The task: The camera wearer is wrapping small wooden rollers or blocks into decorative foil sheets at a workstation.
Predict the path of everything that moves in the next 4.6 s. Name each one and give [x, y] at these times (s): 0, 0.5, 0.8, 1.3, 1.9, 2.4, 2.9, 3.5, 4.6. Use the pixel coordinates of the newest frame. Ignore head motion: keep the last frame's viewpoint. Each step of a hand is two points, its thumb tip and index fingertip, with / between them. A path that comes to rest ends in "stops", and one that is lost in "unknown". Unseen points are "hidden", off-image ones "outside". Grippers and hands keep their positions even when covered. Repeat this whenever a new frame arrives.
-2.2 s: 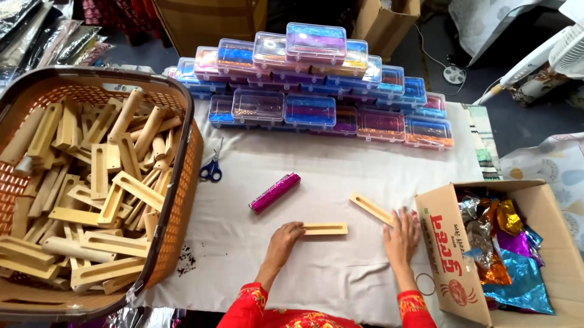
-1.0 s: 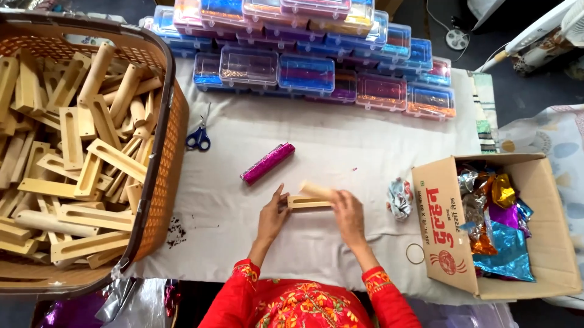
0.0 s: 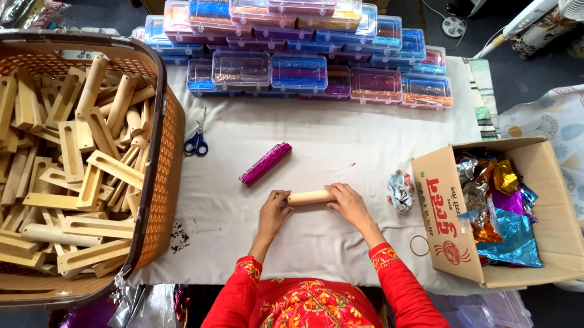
blue and silver foil sheet: [511, 241] [511, 241] [511, 241] [511, 241] [511, 241] [511, 241] [511, 241] [504, 236] [320, 232]
left hand: [292, 209]/[290, 191] [276, 221]/[261, 202] [289, 245]/[285, 227] [282, 266]/[284, 241] [280, 268]/[284, 247] [329, 244]/[333, 229] [337, 245]/[341, 228] [344, 245]/[347, 228] [321, 246]/[304, 211]
right hand: [328, 205]/[326, 187] [339, 217]/[353, 202] [327, 229]/[335, 220] [330, 251]/[332, 237] [334, 252]/[337, 239] [351, 269]/[344, 255] [414, 255]/[413, 248] [510, 239]/[530, 232] [329, 225]/[333, 212]

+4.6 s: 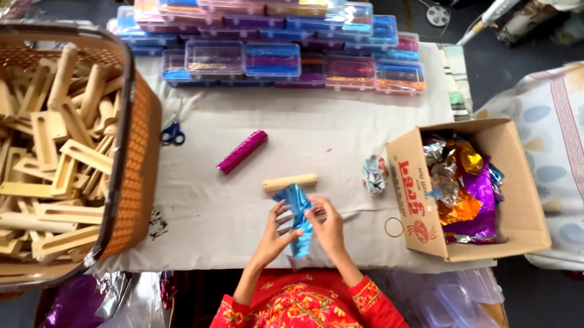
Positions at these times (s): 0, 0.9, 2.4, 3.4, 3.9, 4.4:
grooved wooden roller half: [290, 182] [290, 182] hidden [298, 200] [292, 203] [291, 207]
grooved wooden roller half: [290, 185] hidden hidden [298, 204] [292, 207] [292, 212]
blue and silver foil sheet: [298, 219] [294, 215] [289, 212] [295, 214] [292, 192] [290, 185]
left hand: [300, 233]/[283, 201] [273, 209]/[275, 196] [273, 227]/[270, 212] [286, 223]/[278, 195] [280, 225]/[269, 202] [267, 213]/[259, 199]
right hand: [306, 212]/[311, 199] [307, 197]/[305, 193] [312, 197]/[306, 168] [304, 213]/[312, 196] [301, 214]/[304, 199] [302, 218]/[299, 199]

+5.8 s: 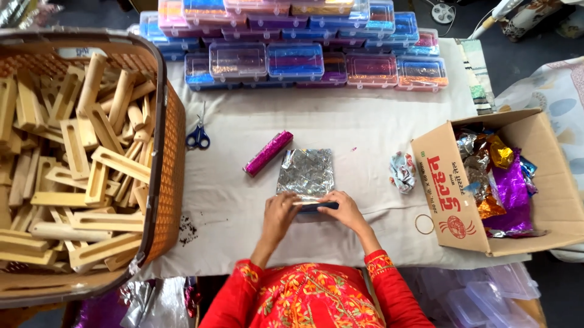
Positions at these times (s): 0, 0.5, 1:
left hand: [300, 207]/[298, 199] [305, 217]/[308, 202] [306, 211]/[307, 197]

